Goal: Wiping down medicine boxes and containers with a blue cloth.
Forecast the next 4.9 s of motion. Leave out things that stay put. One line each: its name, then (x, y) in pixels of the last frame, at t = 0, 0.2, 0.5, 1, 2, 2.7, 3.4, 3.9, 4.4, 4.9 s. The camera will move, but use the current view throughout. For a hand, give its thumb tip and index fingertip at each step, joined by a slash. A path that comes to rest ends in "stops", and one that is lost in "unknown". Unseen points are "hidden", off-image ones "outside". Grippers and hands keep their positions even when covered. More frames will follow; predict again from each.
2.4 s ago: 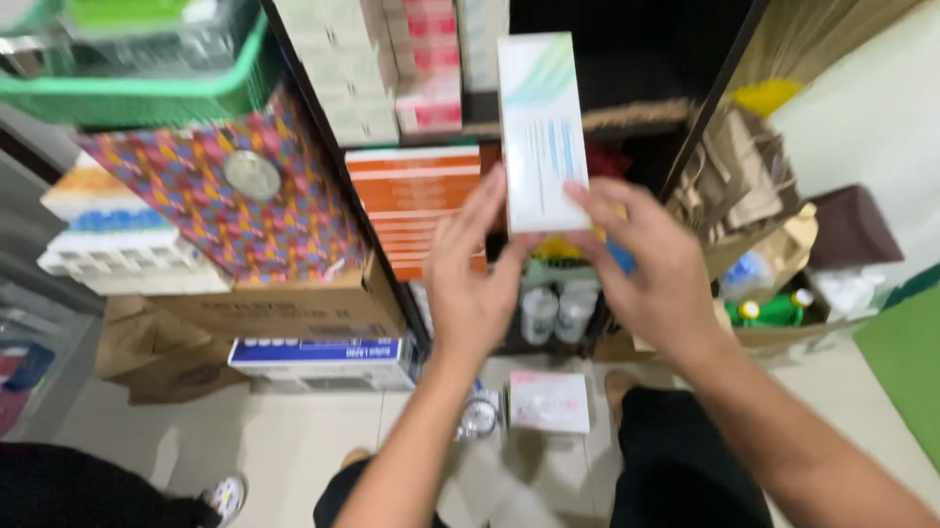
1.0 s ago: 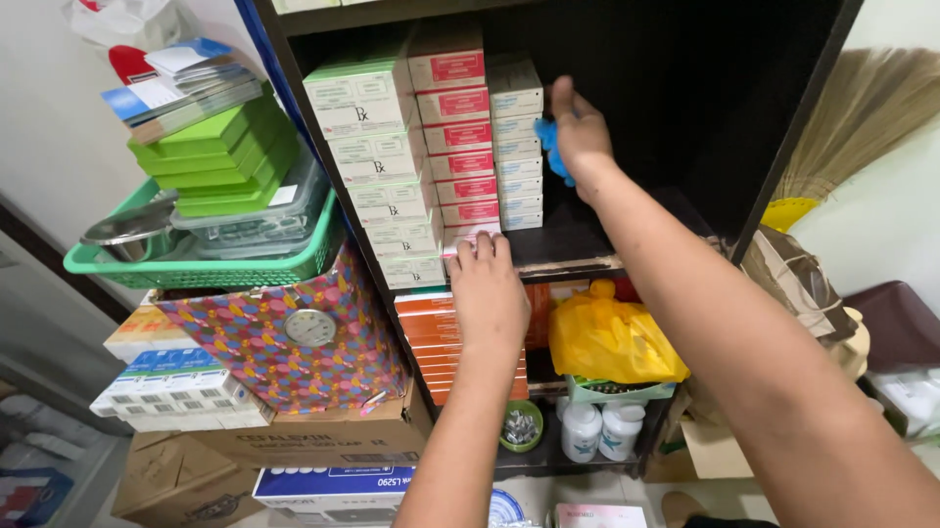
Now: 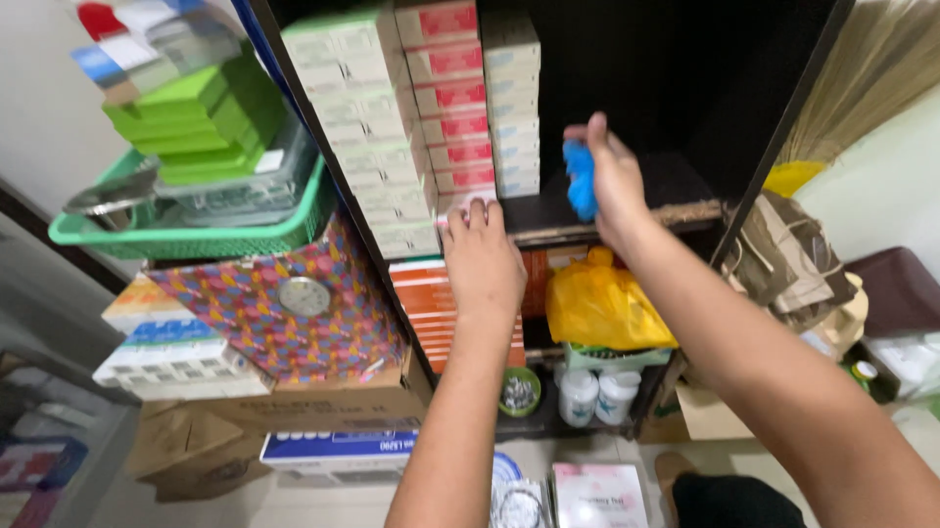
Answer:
blue cloth: (580, 179) (593, 304) (577, 419) (566, 443) (544, 478) (563, 458) (554, 509) (547, 521) (552, 512) (576, 477)
larger blue-rimmed paper wheel chart: (502, 471) (502, 471) (502, 471) (502, 471) (484, 433) (548, 483) (567, 506) (568, 512) (579, 515) (566, 508)
left hand: (510, 244)/(491, 208) (511, 245)/(494, 208) (517, 272)/(513, 214) outside (478, 449)/(470, 443) (535, 506)/(517, 463) (547, 524)/(523, 468) outside/(522, 471) (540, 492)/(537, 462) (538, 497)/(525, 460)
right hand: (600, 119)/(569, 134) (598, 301)/(569, 274) (581, 438)/(579, 389) (575, 448)/(566, 427) (554, 481)/(542, 471) (558, 455)/(554, 441) (579, 527)/(552, 519) outside (576, 512)/(549, 498) (587, 483)/(568, 472)

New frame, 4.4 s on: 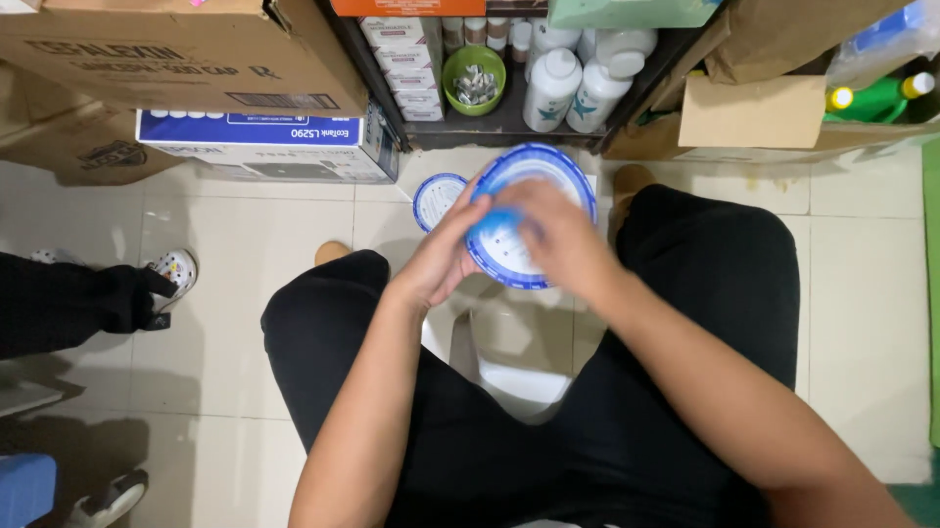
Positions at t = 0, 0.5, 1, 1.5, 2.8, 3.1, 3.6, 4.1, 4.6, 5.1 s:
blue cloth: (495, 219) (534, 182) (536, 187) (547, 192) (559, 164) (541, 173) (546, 172) (583, 143) (490, 228) (463, 244)
larger blue-rimmed paper wheel chart: (530, 216) (513, 209) (501, 191) (483, 175) (531, 235) (527, 232) (524, 232) (530, 212) (472, 213) (503, 218)
left hand: (483, 193)/(487, 166) (481, 203)/(472, 161) (466, 192)/(456, 151) (448, 183)/(426, 145) (499, 219)/(505, 178) (499, 216)/(499, 177) (495, 214)/(498, 174) (483, 198)/(472, 163) (474, 195)/(497, 182) (430, 178)/(504, 185)
right hand: (525, 221)/(495, 202) (546, 191)/(526, 175) (545, 205)/(529, 181) (549, 204)/(541, 180) (558, 176)/(560, 154) (547, 190)/(538, 166) (551, 188)/(543, 164) (587, 167)/(582, 159) (497, 240)/(484, 217) (476, 261)/(463, 248)

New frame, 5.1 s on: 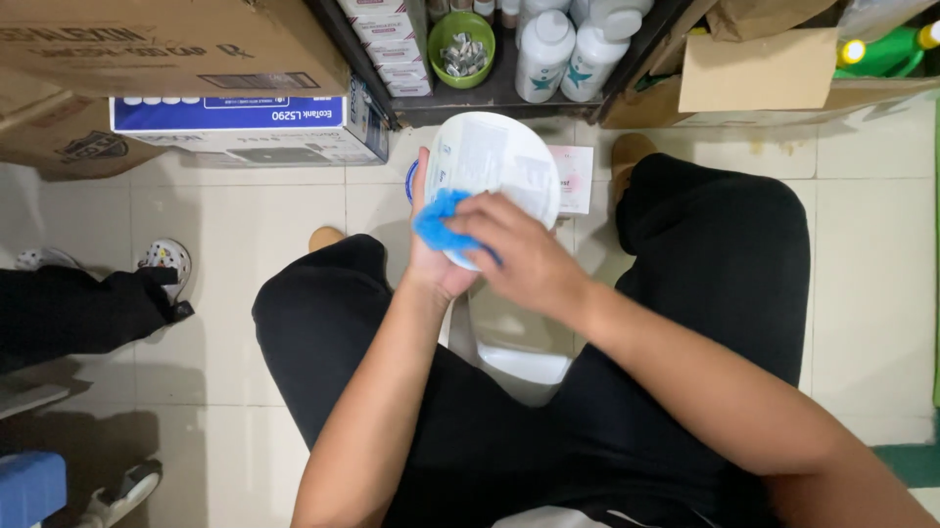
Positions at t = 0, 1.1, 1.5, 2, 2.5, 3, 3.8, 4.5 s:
blue cloth: (445, 224) (503, 136) (471, 165) (484, 164) (507, 162) (519, 150) (507, 160) (561, 181)
larger blue-rimmed paper wheel chart: (491, 188) (499, 215) (493, 209) (465, 188) (442, 177) (491, 202) (503, 211) (429, 173)
left hand: (406, 151)/(489, 153) (440, 155)/(506, 169) (422, 158)/(485, 161) (385, 147)/(449, 135) (350, 148)/(416, 125) (427, 155)/(478, 169) (455, 170)/(497, 182) (370, 156)/(439, 147)
right hand: (460, 242)/(444, 229) (507, 152)/(493, 138) (491, 178)/(466, 172) (510, 178)/(486, 172) (516, 176)/(501, 161) (519, 169)/(508, 154) (515, 172)/(503, 157) (576, 117)/(565, 175)

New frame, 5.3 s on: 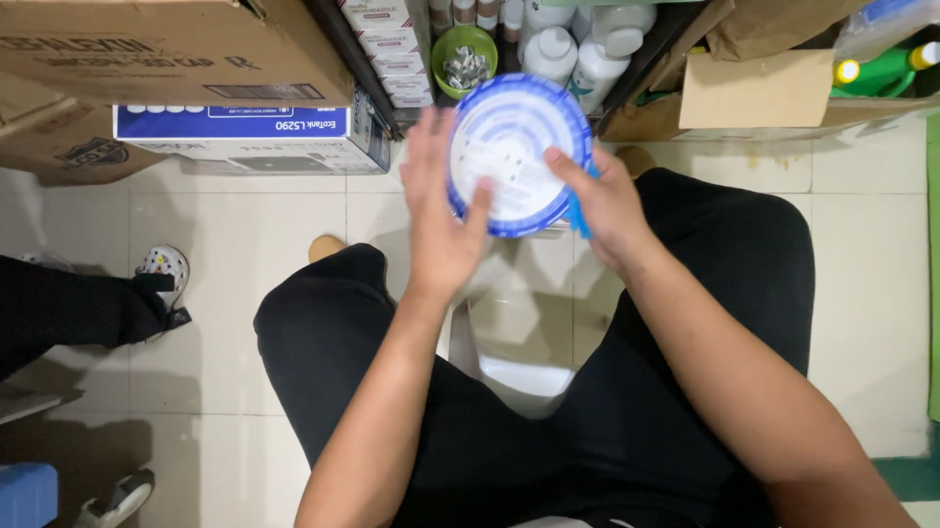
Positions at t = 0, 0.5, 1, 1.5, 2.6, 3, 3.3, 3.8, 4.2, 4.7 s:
blue cloth: (580, 214) (598, 184) (604, 194) outside outside outside (549, 159) (474, 216) (483, 295) (487, 280)
larger blue-rimmed paper wheel chart: (519, 155) (505, 131) (587, 43) hidden outside hidden hidden hidden hidden hidden
smaller blue-rimmed paper wheel chart: (442, 193) (442, 193) (442, 193) (442, 193) (442, 193) (442, 193) (442, 193) (442, 193) (313, 20) outside
left hand: (487, 179)/(451, 108) (470, 185)/(436, 146) (590, 162)/(567, 137) unknown
right hand: (545, 143)/(552, 161) (593, 117)/(578, 113) (531, 200)/(581, 95) outside unknown

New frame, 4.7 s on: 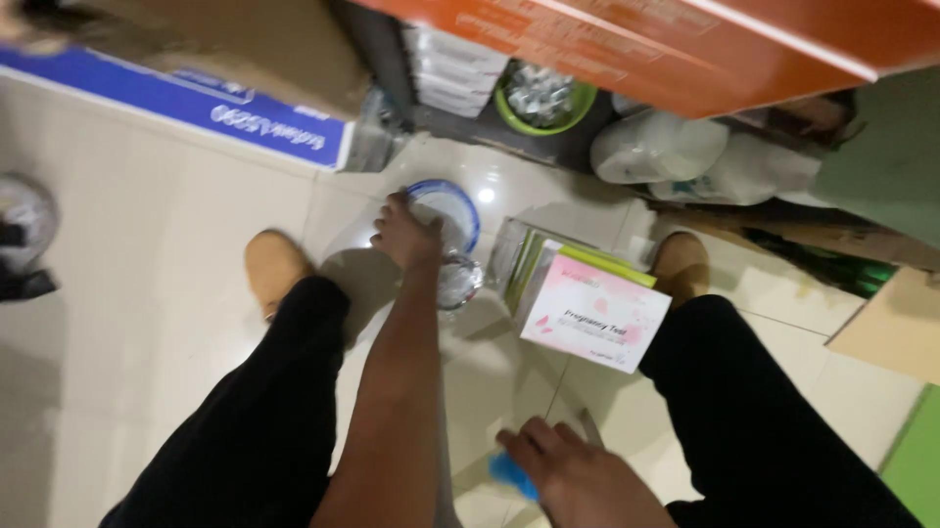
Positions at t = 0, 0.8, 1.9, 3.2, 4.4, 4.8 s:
blue cloth: (513, 474) (630, 467) (659, 500) (577, 505) (635, 525) (676, 514)
smaller blue-rimmed paper wheel chart: (441, 219) hidden outside outside outside outside
left hand: (437, 222)/(402, 198) (475, 344)/(453, 331) outside/(573, 437) (511, 458)/(519, 405) (561, 485)/(563, 422) (569, 492)/(571, 432)
right hand: (538, 478)/(507, 435) (628, 475)/(613, 438) (670, 506)/(671, 499) outside/(587, 514) outside outside

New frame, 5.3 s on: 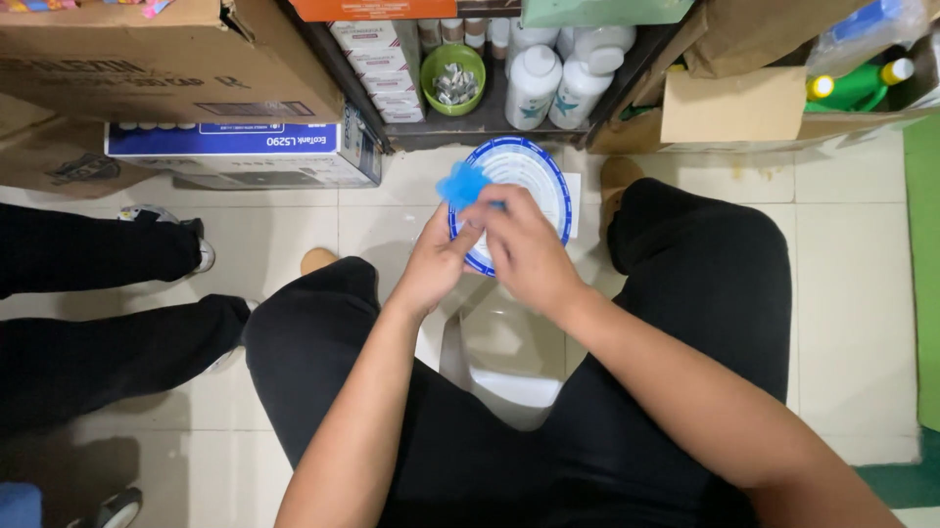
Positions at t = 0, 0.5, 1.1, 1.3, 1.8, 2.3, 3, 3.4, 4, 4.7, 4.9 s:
blue cloth: (464, 186) (628, 152) (741, 58) outside outside outside outside outside outside outside outside
smaller blue-rimmed paper wheel chart: (510, 205) (492, 176) outside outside outside outside outside outside outside outside outside
left hand: (471, 218)/(477, 203) (456, 195)/(452, 173) outside outside outside outside outside outside outside outside outside
right hand: (490, 222)/(462, 219) (665, 122)/(646, 116) outside outside outside outside outside outside outside outside outside

